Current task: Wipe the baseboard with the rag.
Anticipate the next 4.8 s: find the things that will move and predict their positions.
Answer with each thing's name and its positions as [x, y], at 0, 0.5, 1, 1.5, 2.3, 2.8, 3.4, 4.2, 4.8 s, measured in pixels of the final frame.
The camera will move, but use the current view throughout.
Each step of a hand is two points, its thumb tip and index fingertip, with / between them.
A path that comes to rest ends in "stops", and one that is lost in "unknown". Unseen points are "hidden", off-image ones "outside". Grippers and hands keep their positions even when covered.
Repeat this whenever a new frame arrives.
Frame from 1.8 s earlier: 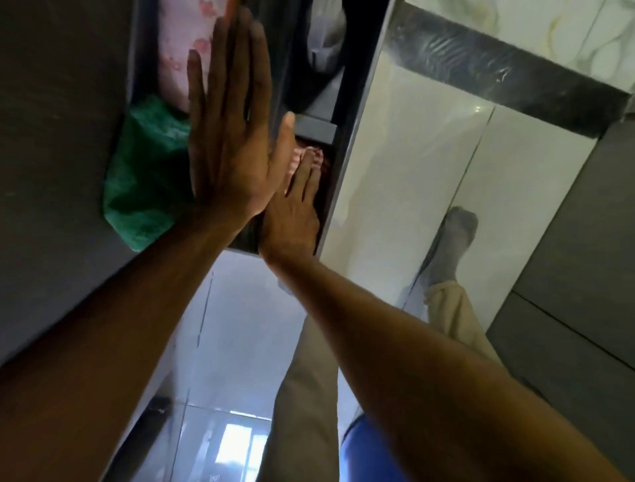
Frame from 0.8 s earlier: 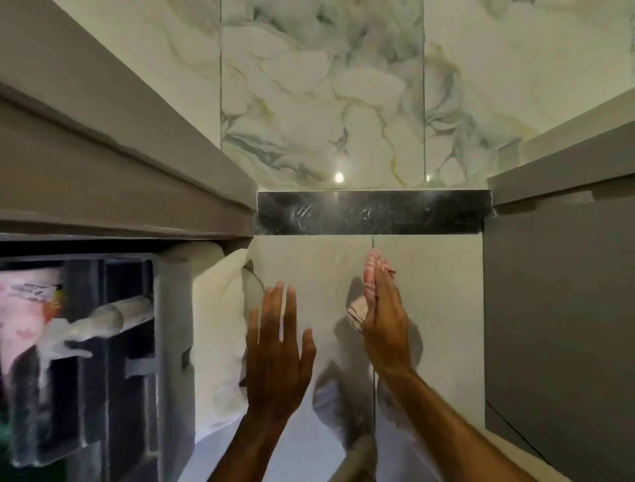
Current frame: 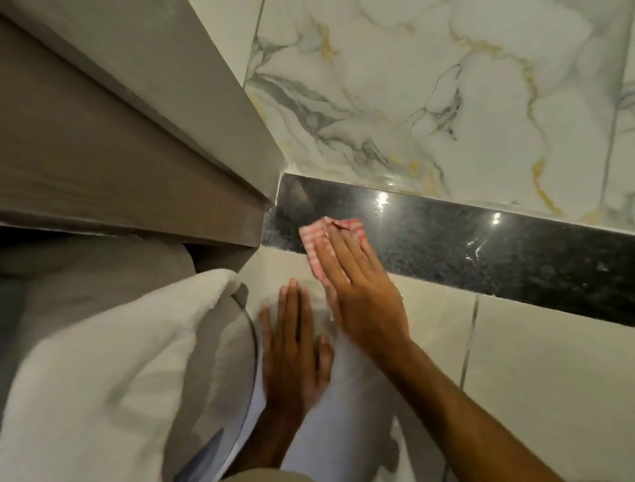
red and white checked rag: [331, 244] [298, 226] [320, 196] [353, 189] [451, 319] [460, 264] [586, 273] outside [588, 234]
left hand: [318, 331]/[297, 293] [331, 332]/[300, 295] [328, 328]/[294, 290] [328, 329]/[292, 292] [371, 347]/[362, 302] [409, 348]/[397, 302] [479, 354]/[475, 300] [475, 349]/[478, 299] [467, 343]/[464, 298]
right hand: [333, 276]/[333, 234] [294, 256]/[293, 211] [309, 221]/[315, 175] [325, 210]/[342, 163] [421, 343]/[426, 299] [428, 289]/[434, 247] [540, 281]/[570, 242] outside [540, 242]/[577, 200]

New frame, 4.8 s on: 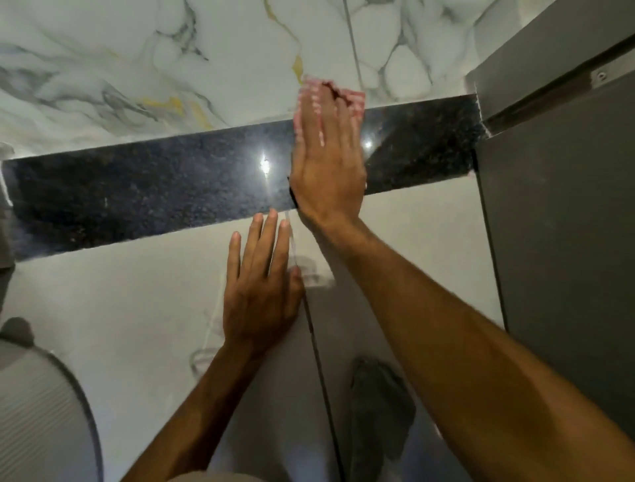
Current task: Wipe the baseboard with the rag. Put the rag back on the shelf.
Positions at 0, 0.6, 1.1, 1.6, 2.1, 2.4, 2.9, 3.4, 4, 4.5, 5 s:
red and white checked rag: [328, 111] [175, 166] [39, 194] [79, 162] [28, 217] [124, 187] [154, 182] [128, 221] [173, 221] [196, 253] hidden
left hand: [291, 261]/[276, 221] [158, 316]/[121, 282] [134, 318]/[84, 297] [122, 323]/[68, 305] [121, 323]/[67, 308] [115, 331]/[63, 311] [121, 327]/[73, 301] [127, 324]/[84, 295] [127, 320]/[83, 294] [78, 351]/outside unknown
right hand: [309, 137]/[321, 84] [170, 211]/[160, 156] [45, 239]/[21, 179] [69, 205]/[55, 146] [35, 261]/[11, 209] [133, 230]/[102, 184] [151, 228]/[126, 174] [139, 267]/[103, 220] [183, 262]/[161, 218] [179, 309]/[197, 209] unknown

